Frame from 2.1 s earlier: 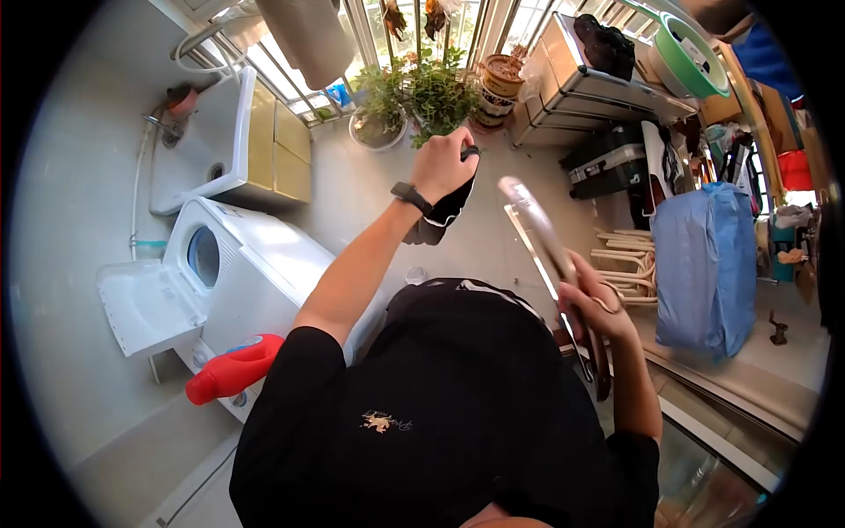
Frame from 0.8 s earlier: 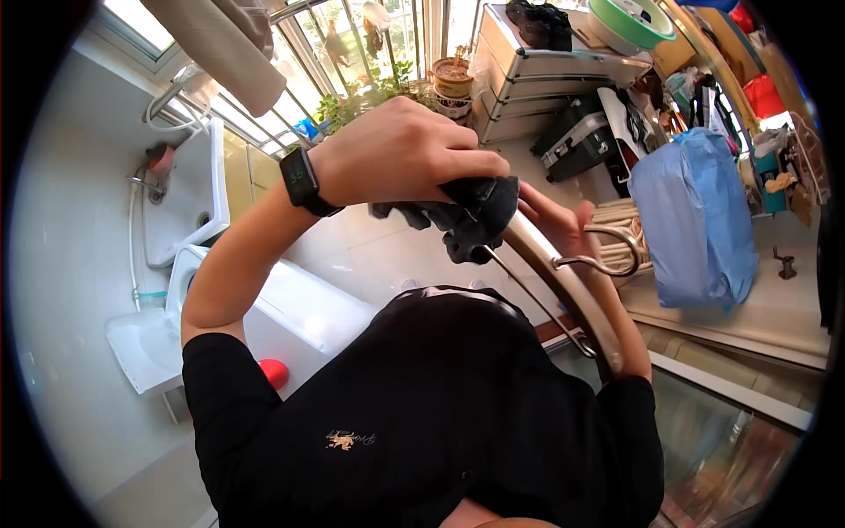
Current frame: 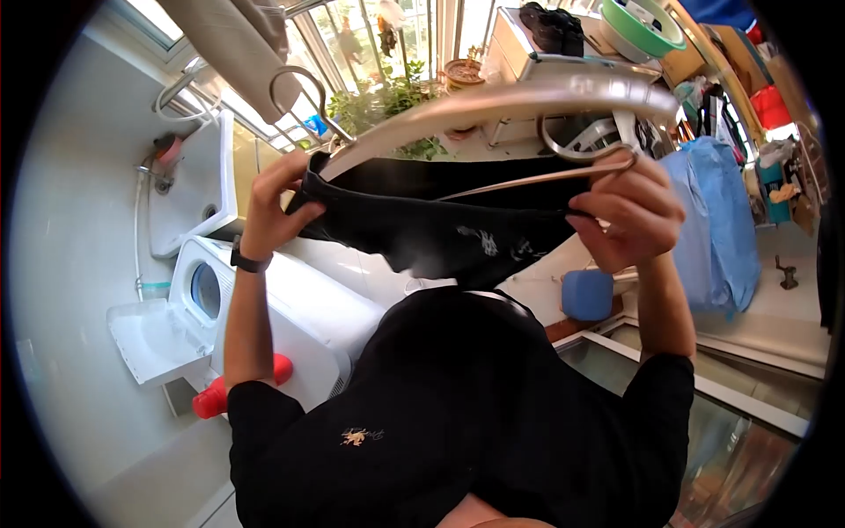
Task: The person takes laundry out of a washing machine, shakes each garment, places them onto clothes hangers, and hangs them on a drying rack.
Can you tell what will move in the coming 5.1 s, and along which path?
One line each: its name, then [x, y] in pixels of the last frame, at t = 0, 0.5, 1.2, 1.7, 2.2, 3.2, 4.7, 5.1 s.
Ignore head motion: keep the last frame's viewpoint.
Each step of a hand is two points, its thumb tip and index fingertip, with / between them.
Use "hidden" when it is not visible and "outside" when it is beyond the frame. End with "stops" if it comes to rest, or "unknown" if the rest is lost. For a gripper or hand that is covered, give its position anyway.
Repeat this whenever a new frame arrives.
black T-shirt with white lettering: [442, 231] [476, 231] [466, 235] [437, 198] [431, 173] [433, 178] [415, 197] [441, 177]
rose-gold metal hanger: [409, 129] [411, 164] [438, 196] [366, 141] [363, 105] [368, 69] [483, 50] [430, 46]
left hand: [331, 220]/[313, 143] [349, 246]/[353, 168] [425, 208]/[454, 180] [358, 138]/[383, 120] [362, 102]/[380, 91] [264, 120]/[278, 79] [222, 88]/[291, 39] [306, 112]/[295, 80]
right hand: [573, 209]/[585, 201] [616, 181]/[630, 149] [547, 162]/[566, 148] [586, 127]/[564, 114] [620, 74]/[626, 17] [613, 90]/[589, 78] [605, 97]/[608, 58] [626, 126]/[660, 100]

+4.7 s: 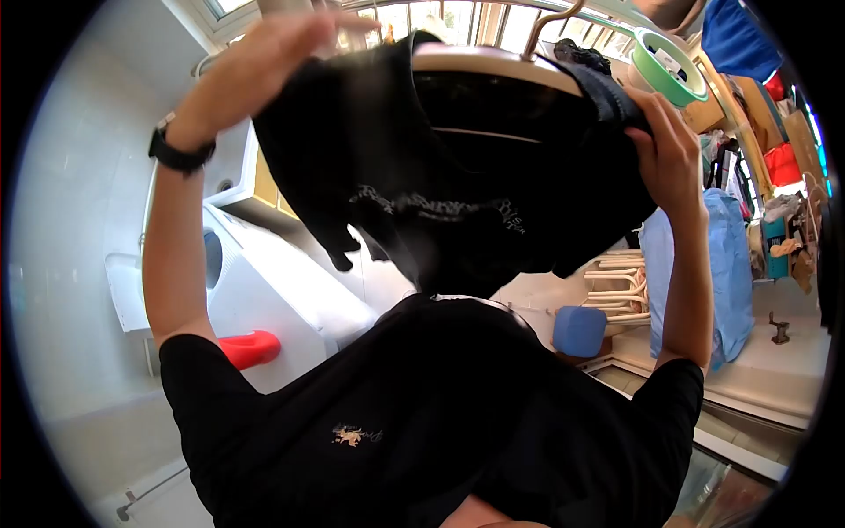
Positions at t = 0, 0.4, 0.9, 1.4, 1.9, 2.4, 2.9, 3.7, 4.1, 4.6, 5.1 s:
black T-shirt with white lettering: [442, 185] [469, 171] [486, 157] [477, 161] [466, 139] [470, 135] [453, 162] [482, 105] [499, 116] outside outside
rose-gold metal hanger: [522, 69] [478, 58] [474, 65] [518, 55] [551, 42] [514, 43] [498, 69] [624, 21] [586, 19] hidden outside
left hand: [314, 42]/[365, 25] [363, 90]/[359, 62] [365, 88]/[354, 59] [360, 72]/[362, 39] [331, 41]/outside [345, 50]/[339, 21] [367, 71]/[367, 48] [324, 93]/[329, 63] [289, 74]/[284, 66] [303, 172]/[302, 170] [277, 183]/[280, 183]
right hand: [618, 122]/[624, 89] [636, 155]/[668, 135] [725, 102]/[723, 67] [600, 103]/[604, 83] [640, 114]/[648, 73] [649, 112]/[650, 47] [587, 100]/[580, 73] [705, 94]/[703, 66] [686, 90]/[682, 58] unknown

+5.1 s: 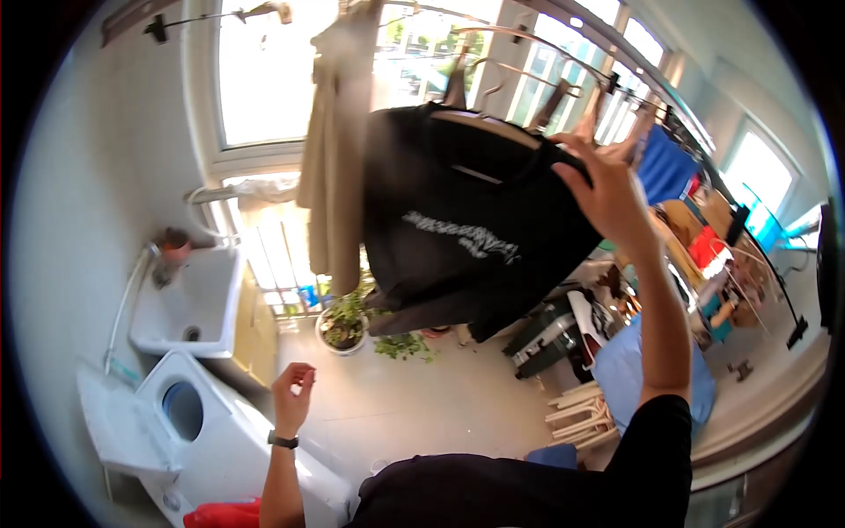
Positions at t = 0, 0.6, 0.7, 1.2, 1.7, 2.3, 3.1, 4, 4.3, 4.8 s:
black T-shirt with white lettering: [469, 231] [528, 333] [543, 341] [583, 327] [587, 288] [542, 211] [520, 165] [485, 140] [462, 162] [462, 162]
rose-gold metal hanger: [482, 125] [573, 232] [592, 243] [641, 246] [643, 197] [581, 93] [549, 35] [523, 34] hidden hidden
rose-gold metal hanger: [531, 37] [531, 37] [531, 37] [530, 39] [541, 46] [529, 46] [469, 153] [443, 246] [483, 255] [567, 351]
gray-beige bra: [457, 87] [457, 87] [457, 87] [503, 158] [498, 142] [489, 122] [449, 204] [414, 320] [464, 320] [552, 395]
left hand: [311, 371]/[312, 371] [395, 306]/[395, 302] [429, 266]/[431, 258] [546, 68]/[545, 27] [528, 35]/[542, 35] [519, 34]/[536, 31] [468, 135]/[487, 131] [440, 251]/[455, 242] [472, 256]/[492, 248] [562, 349]/[601, 349]
right hand: [559, 165]/[558, 137] [638, 272]/[639, 242] [649, 280]/[652, 252] [683, 287]/[689, 262] [684, 242]/[690, 220] [626, 127]/[632, 118] [586, 62]/[595, 52] [543, 53]/[560, 41] [553, 236]/[546, 212] [580, 394]/[589, 366]

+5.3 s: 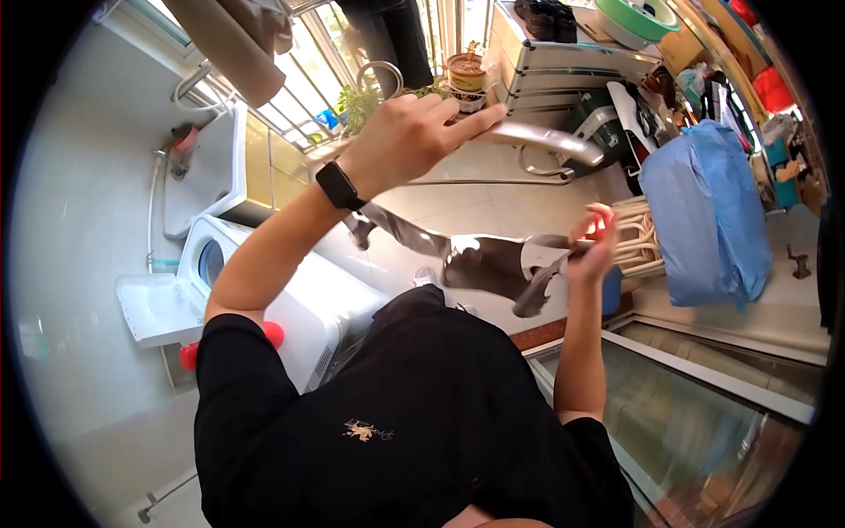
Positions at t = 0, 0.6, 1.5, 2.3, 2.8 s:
rose-gold metal hanger: [442, 129] [401, 85] hidden hidden hidden
gray-beige bra: [475, 261] [416, 240] [535, 260] [471, 309] [342, 441]
left hand: [455, 125]/[508, 108] [392, 80]/[404, 77] unknown
right hand: [609, 212]/[587, 206] [416, 207]/[413, 196] [502, 211]/[494, 200] [473, 271]/[459, 269] [330, 511]/[342, 495]

